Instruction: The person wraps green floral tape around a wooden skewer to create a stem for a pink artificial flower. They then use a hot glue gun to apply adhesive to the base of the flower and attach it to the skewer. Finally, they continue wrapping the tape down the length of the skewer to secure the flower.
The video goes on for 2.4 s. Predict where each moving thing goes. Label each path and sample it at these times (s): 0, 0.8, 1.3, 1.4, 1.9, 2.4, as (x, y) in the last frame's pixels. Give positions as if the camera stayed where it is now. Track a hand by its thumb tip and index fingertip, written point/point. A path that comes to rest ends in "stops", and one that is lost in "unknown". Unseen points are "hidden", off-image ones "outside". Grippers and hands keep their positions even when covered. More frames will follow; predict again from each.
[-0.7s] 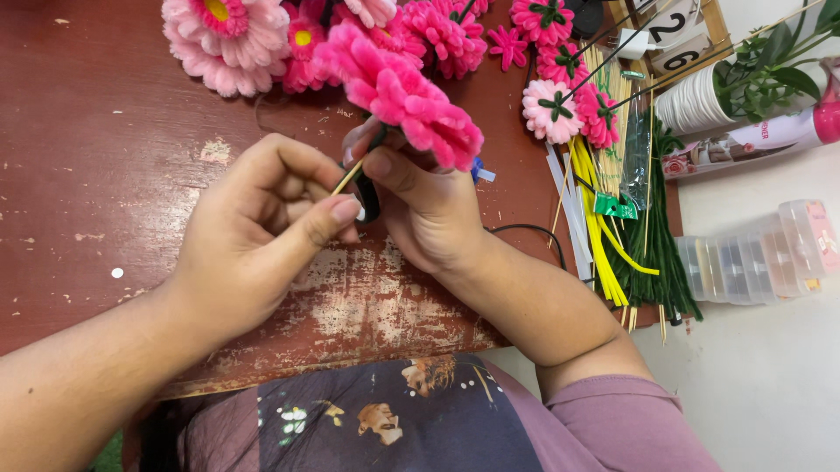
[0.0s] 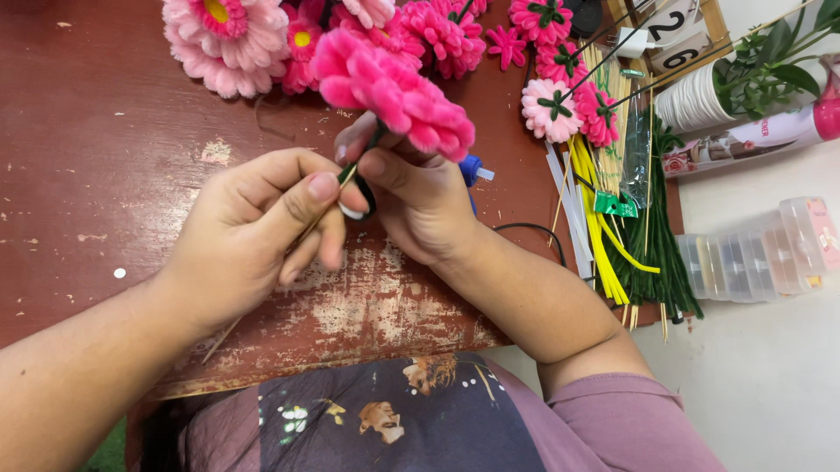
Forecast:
pink flower on wooden skewer: (391, 100) (417, 81) (357, 75) (350, 73) (343, 87) (391, 52)
green floral tape roll: (356, 197) (347, 198) (308, 218) (306, 219) (307, 218) (327, 197)
left hand: (336, 185)/(360, 202) (317, 164)/(316, 161) (304, 126)/(340, 134) (304, 126)/(341, 111) (308, 134)/(321, 161) (296, 132)/(308, 107)
right hand: (368, 161)/(357, 151) (386, 150)/(369, 158) (346, 156)/(326, 169) (341, 157)/(321, 168) (347, 162)/(330, 171) (368, 125)/(348, 124)

